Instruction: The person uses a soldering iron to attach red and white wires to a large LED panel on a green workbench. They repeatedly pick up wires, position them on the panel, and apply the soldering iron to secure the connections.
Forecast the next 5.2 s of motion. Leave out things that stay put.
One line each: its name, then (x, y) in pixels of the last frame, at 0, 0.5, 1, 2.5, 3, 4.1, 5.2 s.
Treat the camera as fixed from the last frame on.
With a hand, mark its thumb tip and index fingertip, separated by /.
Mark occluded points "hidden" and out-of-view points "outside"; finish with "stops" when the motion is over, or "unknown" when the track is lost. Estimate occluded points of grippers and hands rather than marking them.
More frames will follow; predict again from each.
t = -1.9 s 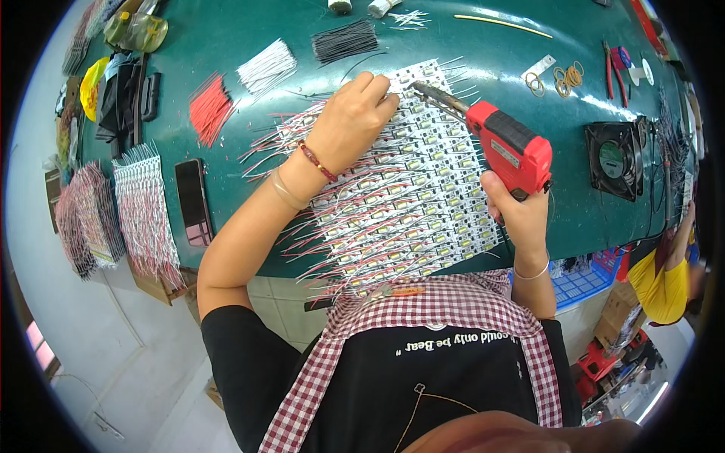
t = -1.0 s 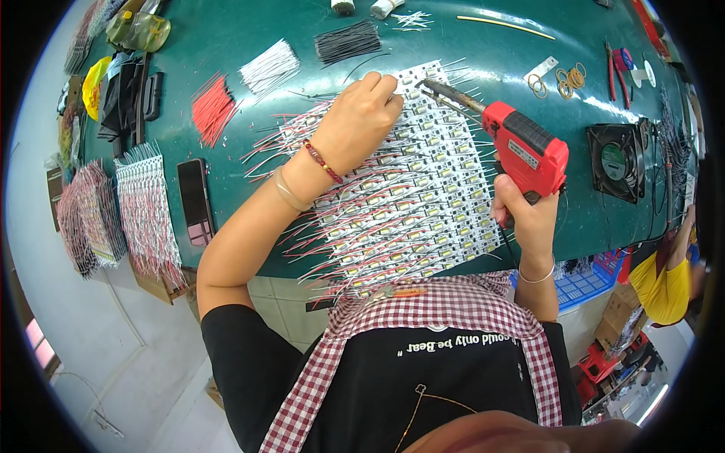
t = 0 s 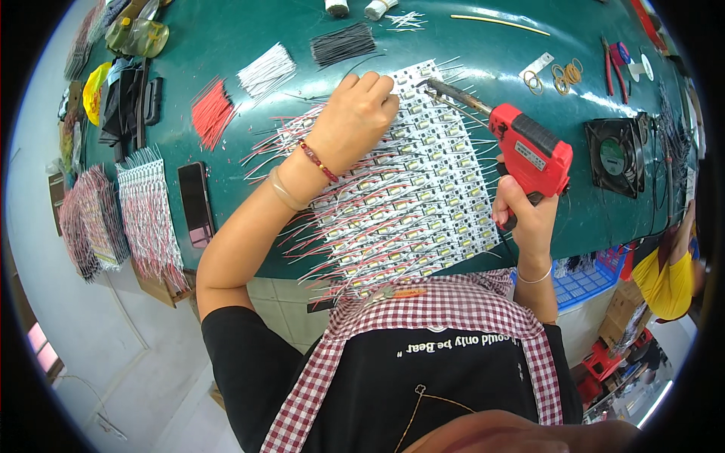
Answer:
red soldering gun: (523, 143) (512, 158) (506, 161) (507, 185) (525, 184) (507, 204) (528, 213)
left hand: (382, 112)/(392, 103) (386, 124)/(402, 115) (389, 126)/(400, 118) (395, 141)/(408, 131) (394, 141)/(407, 134) (396, 156)/(415, 147) (401, 159)/(418, 148)
right hand: (503, 177)/(503, 165) (492, 191)/(497, 185) (488, 194)/(490, 185) (489, 215)/(491, 219) (501, 215)/(505, 210) (487, 231)/(490, 225) (502, 242)/(500, 239)

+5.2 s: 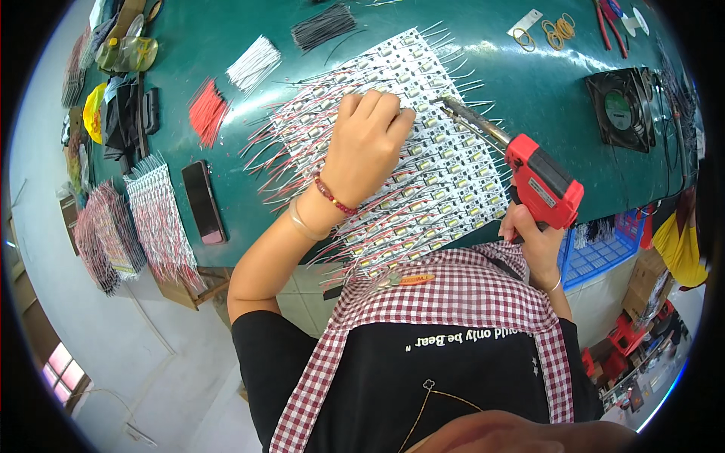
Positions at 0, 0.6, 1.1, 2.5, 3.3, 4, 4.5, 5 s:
red soldering gun: (536, 174) (518, 190) (515, 193) (517, 208) (531, 210) (524, 222) stops
left hand: (395, 129)/(411, 116) (395, 143)/(414, 131) (398, 142)/(414, 130) (411, 159)/(421, 147) (409, 155)/(424, 146) (411, 169)/(432, 160) stops
right hand: (512, 207)/(509, 204) (494, 221)/(500, 211) (491, 226)/(499, 212) (495, 238)/(499, 231) (508, 236)/(508, 218) (499, 249)/(499, 242) stops

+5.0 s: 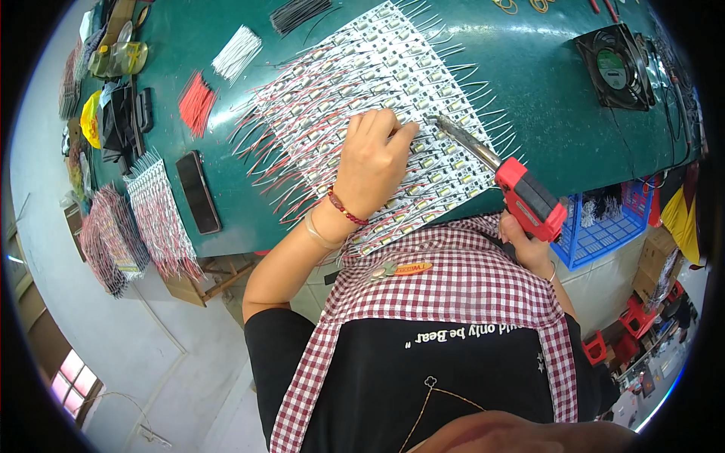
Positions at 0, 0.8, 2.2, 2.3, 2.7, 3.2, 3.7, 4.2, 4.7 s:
red soldering gun: (524, 193) (527, 194) (526, 203) (526, 203) (525, 205) (525, 207) (531, 207) (535, 209) (524, 216)
left hand: (400, 140)/(415, 129) (400, 136)/(415, 129) (408, 154)/(424, 143) (409, 155)/(424, 143) (411, 155)/(422, 143) (410, 153)/(425, 142) (412, 153)/(425, 144) (405, 175)/(426, 163) (413, 171)/(430, 155)
right hand: (498, 225)/(499, 211) (502, 223)/(500, 215) (503, 233)/(503, 224) (504, 233)/(502, 224) (501, 233)/(502, 224) (500, 232)/(503, 224) (507, 233)/(505, 230) (509, 237)/(508, 233) (500, 241)/(503, 236)

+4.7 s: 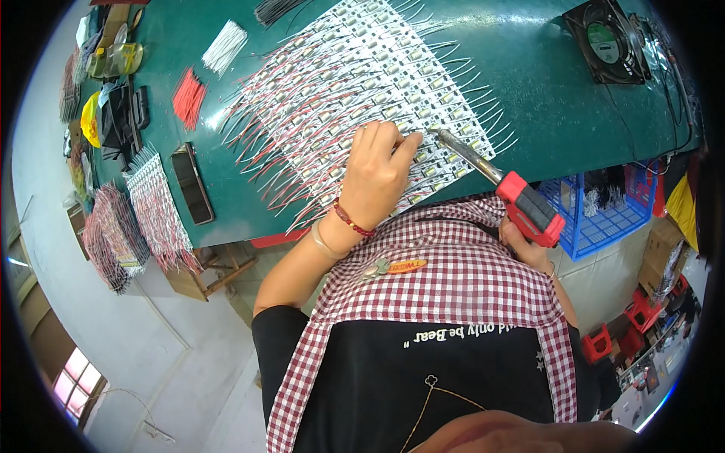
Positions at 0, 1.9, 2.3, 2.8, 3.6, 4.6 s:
red soldering gun: (523, 203) (540, 206) (533, 214) (536, 216) (538, 227) (538, 230)
left hand: (402, 155)/(418, 137) (399, 166)/(417, 153) (415, 166)/(427, 151) (414, 161)/(429, 151) (424, 175)/(440, 165) (394, 187)/(409, 173)
right hand: (498, 230)/(501, 224) (512, 233)/(511, 226) (507, 240)/(507, 232) (509, 242)/(507, 234) (513, 249)/(511, 244) (510, 253)/(512, 247)

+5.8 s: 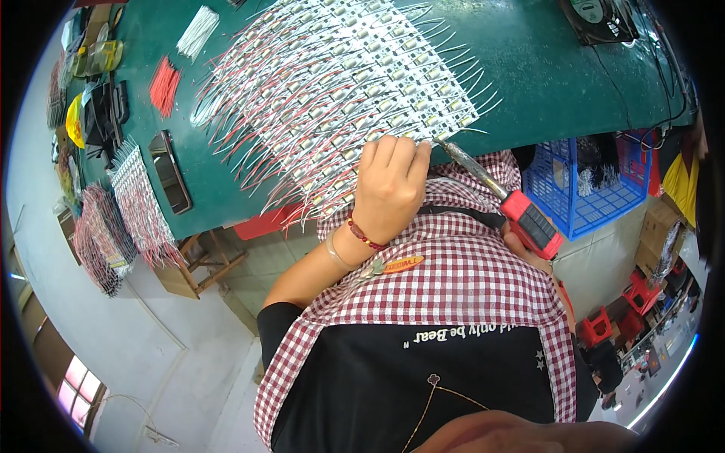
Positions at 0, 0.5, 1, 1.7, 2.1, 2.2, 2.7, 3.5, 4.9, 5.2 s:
red soldering gun: (524, 217) (537, 216) (581, 175) (594, 84) (594, 65) (596, 65) (602, 76) (609, 74) stops
left hand: (416, 160)/(429, 145) (419, 163)/(424, 144) (359, 201)/(370, 181) (178, 65)/(171, 75) (183, 86)/(179, 87) (183, 87)/(178, 89) (181, 86)/(174, 78) (166, 92)/(171, 82) (164, 82)/(171, 74) (171, 81)/(178, 71)
right hand: (503, 240)/(507, 229) (508, 238)/(508, 232) (561, 197)/(550, 166) (588, 111)/(561, 80) (588, 89)/(562, 58) (589, 88)/(562, 57) (595, 98)/(569, 66) (598, 95)/(573, 62) stops

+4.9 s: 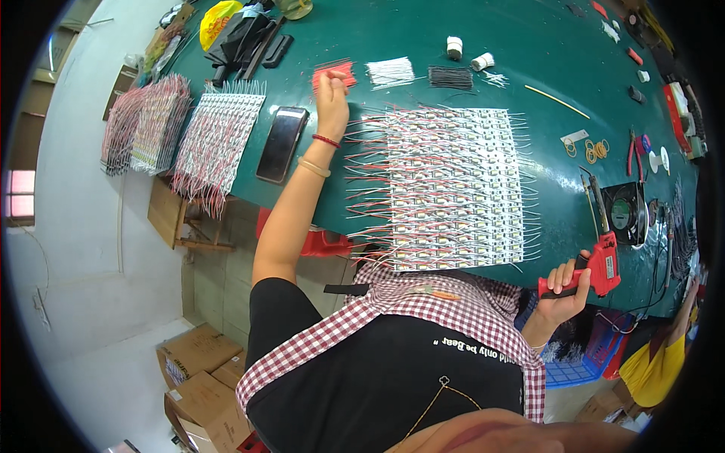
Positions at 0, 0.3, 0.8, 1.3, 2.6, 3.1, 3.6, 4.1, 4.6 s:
red soldering gun: (602, 260) (602, 259) (602, 253) (576, 208) (575, 215) (575, 220) (575, 220) (574, 215) (543, 190)
small bunch of red wires: (338, 77) (342, 83) (360, 87) (364, 77) (330, 76) (330, 77) (335, 81) (337, 87) (452, 185)
left hand: (337, 78)/(344, 78) (341, 83)/(350, 81) (364, 87)/(371, 82) (376, 88)/(377, 85) (332, 84)/(336, 77) (330, 89)/(331, 86) (337, 90)/(339, 86) (338, 86)/(344, 86) (447, 178)/(454, 176)
right hand: (588, 271)/(585, 248) (589, 269)/(585, 246) (588, 265)/(584, 241) (537, 226)/(546, 205) (552, 233)/(548, 232) (552, 234)/(547, 236) (552, 236)/(547, 237) (551, 232)/(547, 229) (519, 218)/(526, 199)

